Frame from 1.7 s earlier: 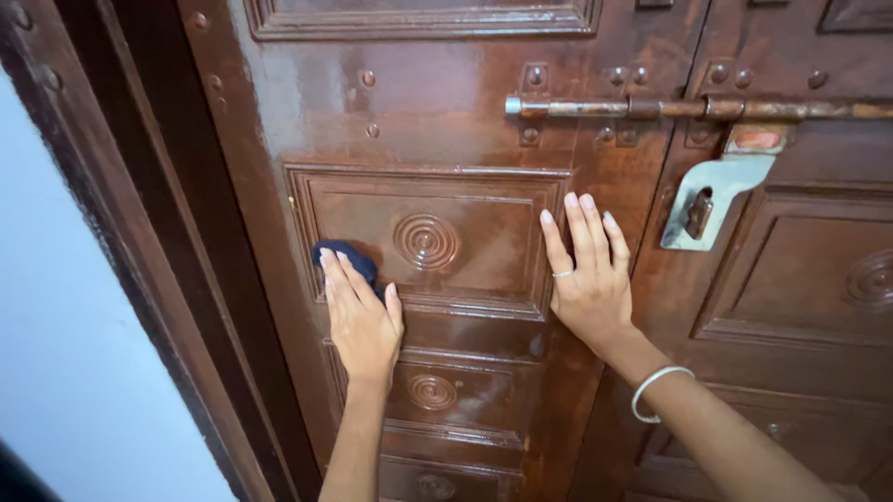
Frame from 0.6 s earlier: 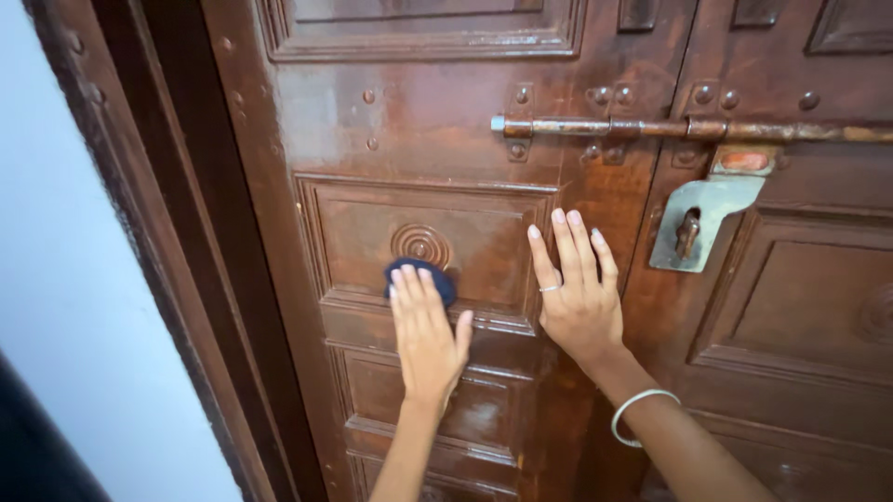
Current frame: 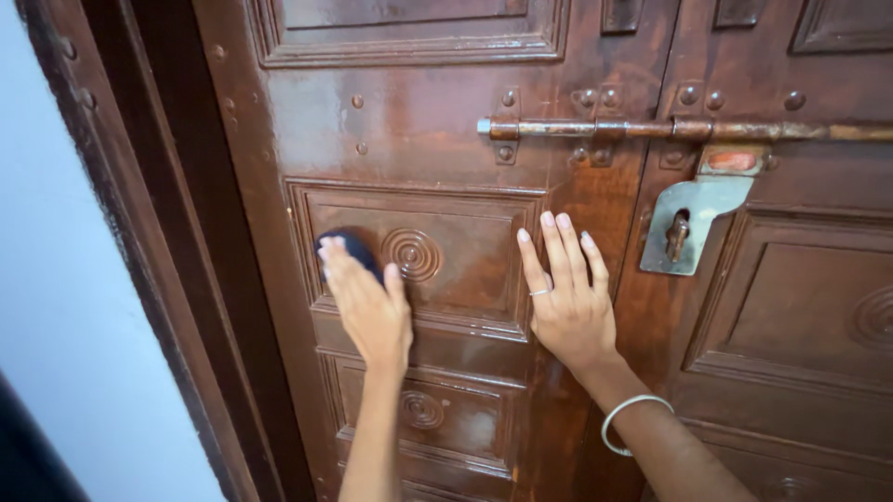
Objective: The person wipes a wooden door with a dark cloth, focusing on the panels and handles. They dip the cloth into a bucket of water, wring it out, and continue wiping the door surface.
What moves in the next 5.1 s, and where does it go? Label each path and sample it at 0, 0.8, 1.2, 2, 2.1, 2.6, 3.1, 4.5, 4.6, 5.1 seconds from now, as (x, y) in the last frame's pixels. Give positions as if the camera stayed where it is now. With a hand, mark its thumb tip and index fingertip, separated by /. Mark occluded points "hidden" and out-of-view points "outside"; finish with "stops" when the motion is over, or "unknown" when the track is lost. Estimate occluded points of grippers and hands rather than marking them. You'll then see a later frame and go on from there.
dark blue cloth: (350, 255) (418, 296) (410, 221) (497, 244) (499, 272) (452, 314) (331, 299) (403, 258) (424, 245) (405, 261)
left hand: (393, 262)/(333, 240) (457, 336)/(432, 280) (467, 242)/(406, 203) (516, 281)/(515, 239) (516, 306)/(514, 263) (450, 346)/(461, 309) (351, 325)/(332, 288) (400, 247)/(393, 232) (419, 248)/(414, 232) (404, 267)/(398, 249)

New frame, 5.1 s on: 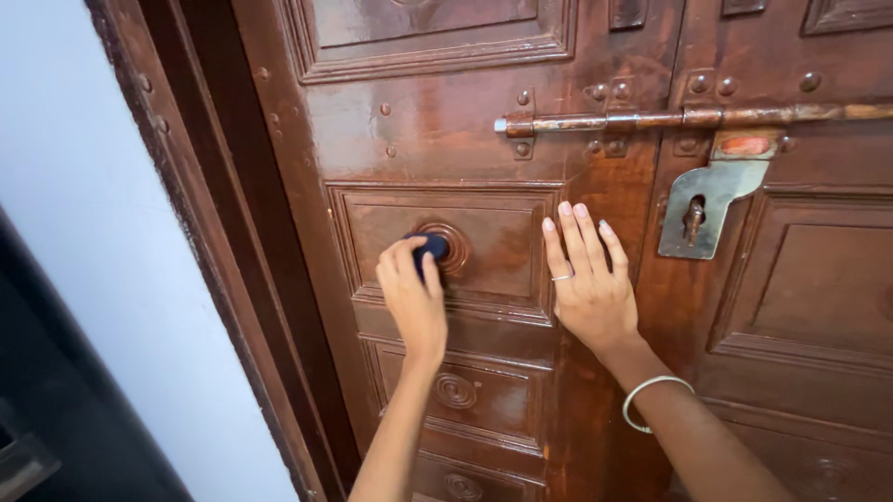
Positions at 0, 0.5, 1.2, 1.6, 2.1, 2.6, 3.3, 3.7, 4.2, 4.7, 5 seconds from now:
dark blue cloth: (430, 251) (521, 206) (350, 213) (350, 229) (366, 289) (476, 307) (558, 250) (586, 196) (742, 83) (588, 58) outside
left hand: (429, 256)/(424, 240) (532, 235)/(542, 201) (346, 240)/(355, 201) (352, 261)/(352, 220) (369, 313)/(364, 283) (475, 330)/(479, 299) (551, 233)/(548, 216) (570, 183)/(572, 175) (585, 106)/(575, 89) (580, 46)/(570, 28) (540, 16)/outside
right hand: (569, 261)/(552, 218) (564, 261)/(554, 219) (569, 264)/(552, 222) (564, 264)/(549, 224) (562, 264)/(548, 223) (568, 263)/(552, 221) (582, 271)/(575, 214) (586, 230)/(587, 182) (731, 100)/(757, 50) (596, 86)/(607, 32) outside

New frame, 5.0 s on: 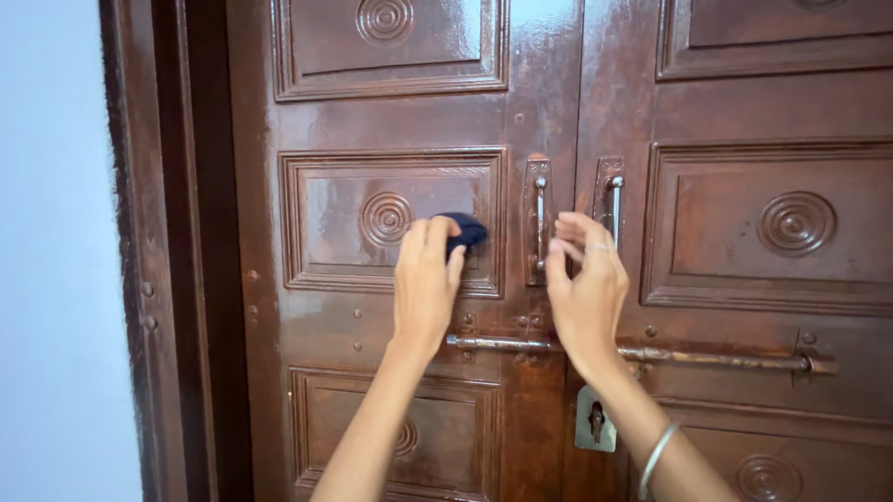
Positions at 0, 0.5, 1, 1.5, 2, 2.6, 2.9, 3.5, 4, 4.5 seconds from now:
dark blue cloth: (460, 233) (465, 264) (474, 270) (472, 183) (490, 155) (480, 172) (484, 158) (331, 163) (313, 186) (310, 245)
left hand: (459, 251)/(451, 232) (460, 290)/(465, 264) (519, 307)/(485, 260) (515, 233)/(483, 173) (490, 178)/(489, 147) (488, 207)/(480, 157) (477, 177)/(483, 147) (329, 175)/(330, 152) (314, 204)/(307, 174) (309, 264)/(306, 238)
right hand: (556, 241)/(565, 213) (531, 196)/(516, 210) (527, 195)/(518, 213) (525, 191)/(520, 210) (535, 189)/(527, 208) (534, 190)/(531, 207) (533, 191)/(530, 204) (528, 191)/(528, 201) (525, 192)/(519, 200) (515, 199)/(514, 198)

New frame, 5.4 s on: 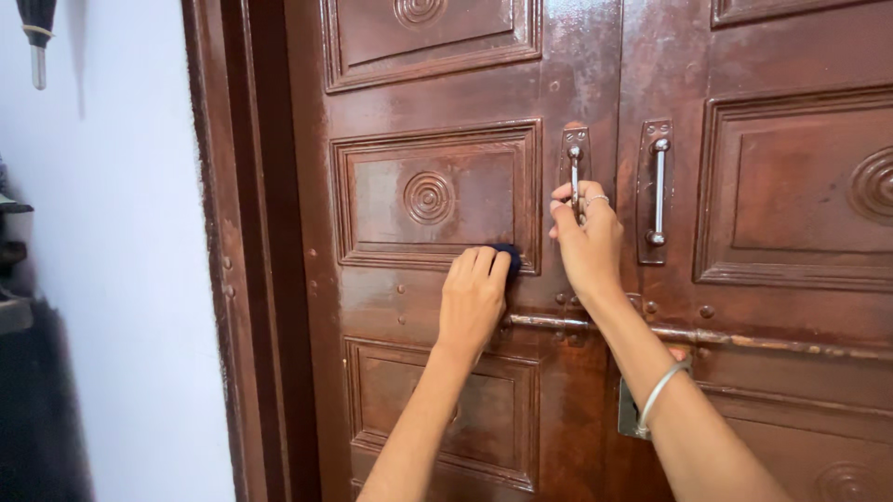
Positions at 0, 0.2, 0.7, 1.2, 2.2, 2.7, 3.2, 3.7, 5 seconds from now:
dark blue cloth: (504, 259) (510, 260) (466, 257) (557, 251) (612, 214) (681, 288) (698, 132) (665, 106) (579, 116)
left hand: (499, 274)/(506, 257) (495, 273)/(506, 249) (453, 273)/(466, 246) (552, 255)/(558, 227) (577, 203)/(583, 217) (604, 216)/(580, 227) (596, 209)/(583, 224) (583, 192)/(590, 226) (536, 248)/(510, 238)
right hand: (556, 203)/(558, 200) (563, 205)/(563, 201) (562, 208)/(562, 201) (590, 258)/(598, 233) (609, 250)/(606, 227) (680, 319)/(680, 294) (701, 146)/(701, 132) (653, 113)/(661, 104) (597, 122)/(583, 101)

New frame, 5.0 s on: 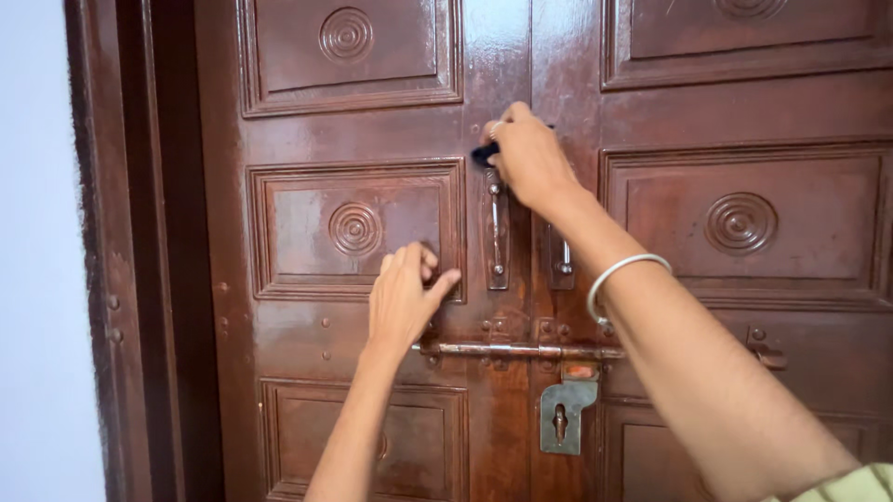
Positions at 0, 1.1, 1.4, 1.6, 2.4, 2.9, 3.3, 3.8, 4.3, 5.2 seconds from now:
dark blue cloth: (487, 155) (483, 289) (519, 320) (573, 313) (606, 188) (622, 226) (612, 303) (605, 293) (631, 229) (700, 261)
left hand: (454, 275)/(429, 267) (448, 320)/(424, 296) (450, 320)/(423, 296) (448, 317)/(430, 285) (478, 307)/(449, 284) (496, 318)/(440, 297) (494, 329)/(440, 300) (493, 325)/(443, 300) (490, 325)/(441, 302) (598, 312)/(572, 295)
right hand: (502, 160)/(489, 142) (474, 327)/(473, 323) (524, 346)/(516, 332) (571, 336)/(570, 321) (618, 171)/(623, 158) (622, 228)/(615, 215) (619, 278)/(634, 258) (609, 254)/(614, 242) (622, 237)/(618, 185) (668, 266)/(721, 236)

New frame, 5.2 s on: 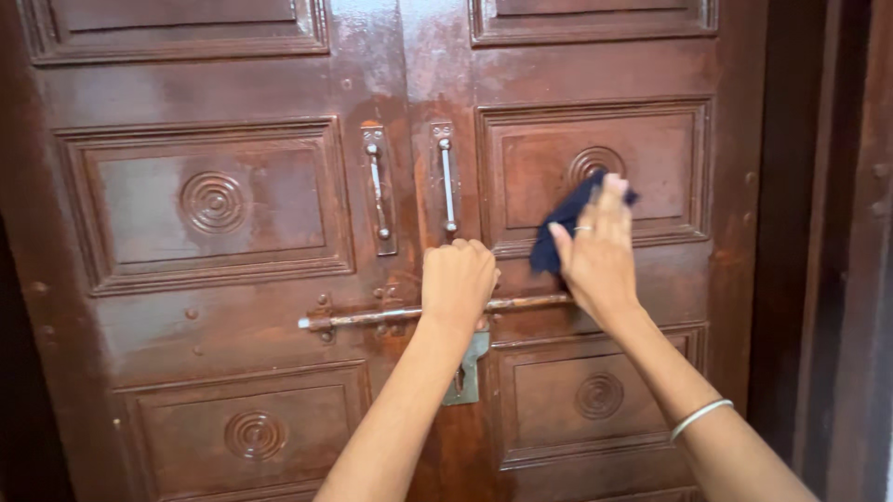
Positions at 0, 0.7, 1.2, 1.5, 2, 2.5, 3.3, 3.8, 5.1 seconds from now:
dark blue cloth: (578, 220) (557, 165) (661, 173) (598, 226) (634, 216) (524, 240) (568, 269) (622, 257) (670, 286)
left hand: (493, 276)/(468, 262) (496, 280)/(466, 255) (500, 279)/(470, 253) (499, 274)/(471, 250) (493, 276)/(466, 250) (468, 265)/(464, 248) (470, 278)/(456, 268) (460, 282)/(446, 273) (468, 284)/(453, 270)
right hand: (551, 227)/(594, 196) (549, 178)/(568, 120) (631, 175)/(684, 159) (564, 213)/(625, 218) (591, 213)/(661, 196) (499, 267)/(522, 244) (582, 284)/(576, 263) (637, 275)/(632, 247) (672, 287)/(676, 265)

